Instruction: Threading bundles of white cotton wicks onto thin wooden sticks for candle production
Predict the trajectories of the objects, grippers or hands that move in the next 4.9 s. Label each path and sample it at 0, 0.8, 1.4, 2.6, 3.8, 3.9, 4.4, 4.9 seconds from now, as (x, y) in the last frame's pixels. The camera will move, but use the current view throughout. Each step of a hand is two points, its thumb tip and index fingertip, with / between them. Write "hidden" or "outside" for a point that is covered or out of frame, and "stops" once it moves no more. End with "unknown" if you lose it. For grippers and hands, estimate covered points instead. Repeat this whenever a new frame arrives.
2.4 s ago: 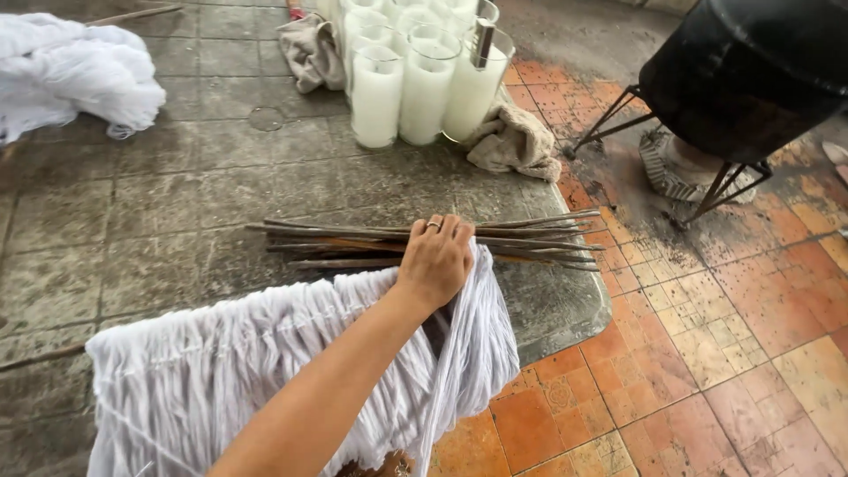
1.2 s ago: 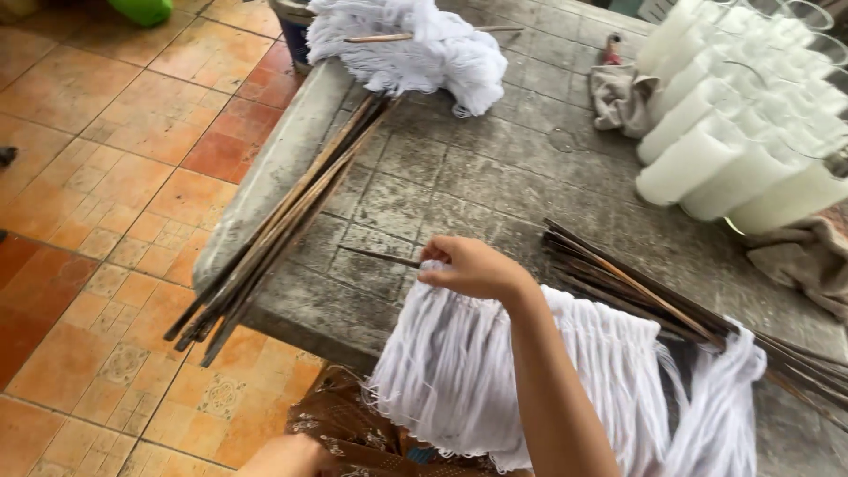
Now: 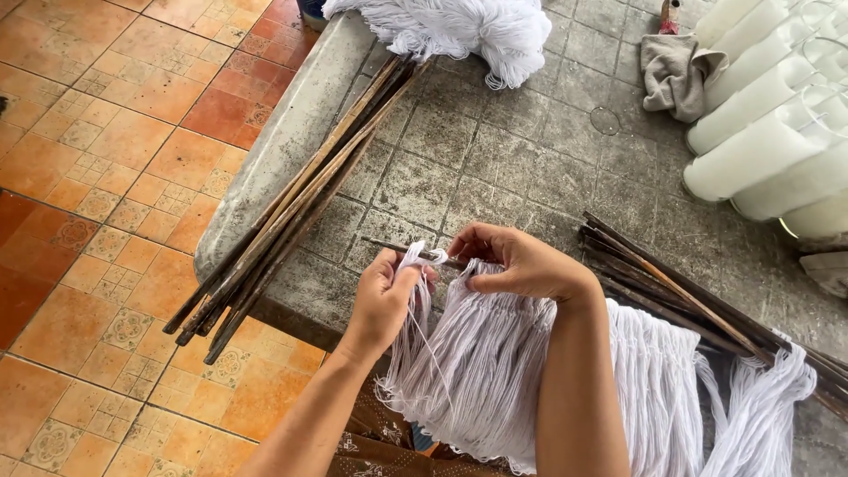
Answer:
small bundle of white wicks: (411, 318) (379, 338) (400, 326) (402, 301) (407, 324) (408, 323) (409, 320) (401, 341)
left hand: (419, 283)/(429, 279) outside (434, 281)/(424, 281) (412, 278)/(423, 290) (424, 297)/(419, 265) (425, 295)/(426, 285) (420, 282)/(415, 256) (354, 463)/outside
right hand: (463, 292)/(447, 256) (450, 271)/(418, 239) (439, 277)/(426, 250) (446, 284)/(437, 261) (423, 269)/(420, 245) (421, 270)/(419, 243) (421, 266)/(417, 242) (429, 260)/(420, 243)

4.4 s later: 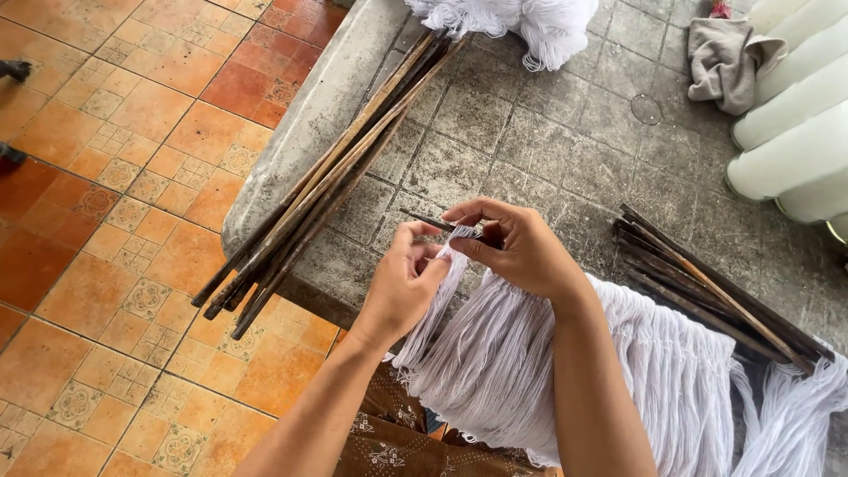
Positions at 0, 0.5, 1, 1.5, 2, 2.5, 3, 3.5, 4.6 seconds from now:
small bundle of white wicks: (432, 302) (422, 323) (430, 291) (430, 293) (429, 292) (429, 281) stops
left hand: (445, 264)/(441, 238) (367, 440)/(376, 458) (442, 286)/(431, 257) (433, 260)/(440, 260) (429, 267)/(427, 259) (420, 249)/(426, 236) (432, 259)/(437, 256) (430, 259)/(436, 259) (443, 258)/(437, 262)

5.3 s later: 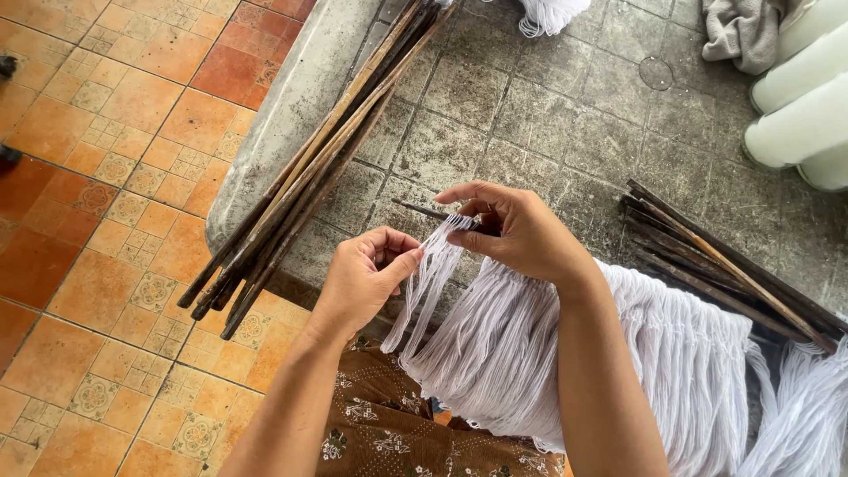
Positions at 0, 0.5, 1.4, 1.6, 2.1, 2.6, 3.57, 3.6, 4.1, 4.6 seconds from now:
left hand: (422, 257)/(420, 252) (408, 260)/(417, 240) (414, 250)/(421, 254) (415, 253)/(420, 256) (437, 257)/(437, 245) (438, 253)/(439, 253) (438, 265)/(438, 264) (437, 264)/(438, 263) (446, 268)/(444, 261) (438, 259)/(435, 262)

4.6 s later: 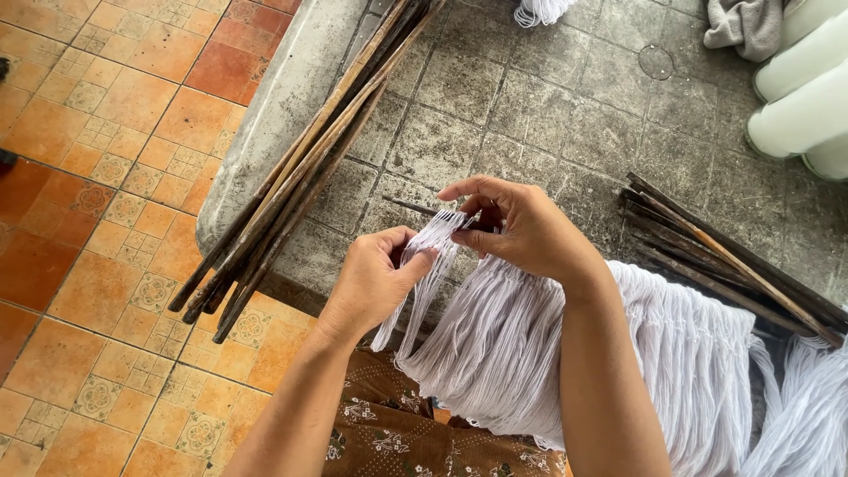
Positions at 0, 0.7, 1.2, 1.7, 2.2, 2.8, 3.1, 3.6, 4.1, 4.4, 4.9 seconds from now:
wooden stick loaded with white wicks: (566, 344) (569, 345) (563, 359) (568, 368) (572, 374) (575, 375) stops
small bundle of white wicks: (419, 272) (421, 265) (436, 266) (431, 269) (433, 264) (429, 268) (423, 266) (427, 262) (432, 265) (437, 266) (442, 264)
left hand: (434, 257)/(432, 260) (438, 264)/(442, 258) (462, 282)/(470, 277) (442, 271)/(447, 298) (459, 275)/(458, 279) (456, 268)/(450, 275) (438, 248)/(441, 258) (455, 259)/(453, 271) (464, 264)/(458, 272) (474, 270)/(469, 272) (477, 265)/(470, 295)
right hand: (455, 239)/(447, 198) (456, 239)/(449, 196) (463, 210)/(446, 185) (468, 273)/(453, 213) (468, 275)/(455, 223) (465, 270)/(454, 225) (477, 275)/(457, 231) (474, 257)/(473, 220) (493, 249)/(482, 230) (475, 260)/(470, 230) (479, 265)/(462, 229)

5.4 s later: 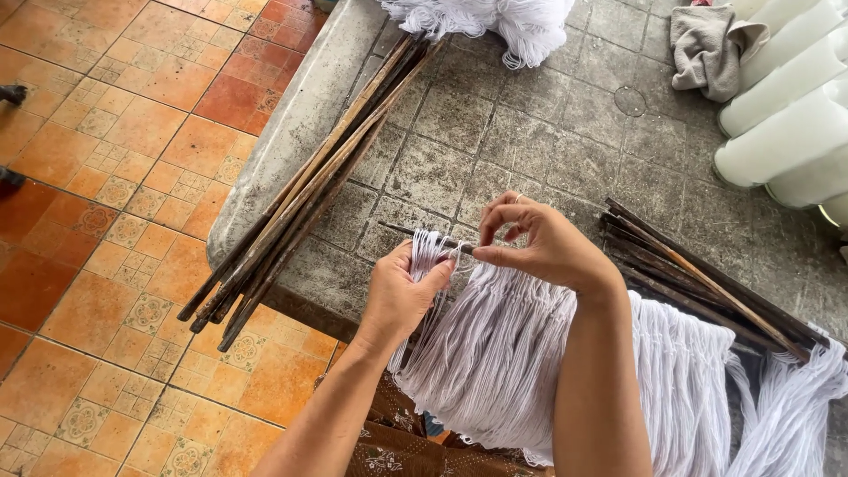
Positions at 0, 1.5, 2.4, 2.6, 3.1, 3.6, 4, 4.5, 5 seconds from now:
small bundle of white wicks: (423, 268) (415, 257) (410, 325) (411, 312) (431, 313) (423, 304) stops
left hand: (451, 264)/(444, 266) (439, 246)/(440, 253) outside/(364, 471) (381, 371)/(374, 330) (419, 397)/(433, 415) (427, 309)/(418, 278) (441, 284)/(434, 256) (426, 286)/(426, 274) (429, 283)/(428, 260)
right hand: (475, 258)/(479, 243) (474, 259)/(483, 250) (459, 259)/(429, 236) (450, 266)/(434, 238) (447, 250)/(443, 239) (439, 268)/(431, 242) (435, 265)/(428, 237) (439, 257)/(433, 229) (441, 259)/(434, 232)

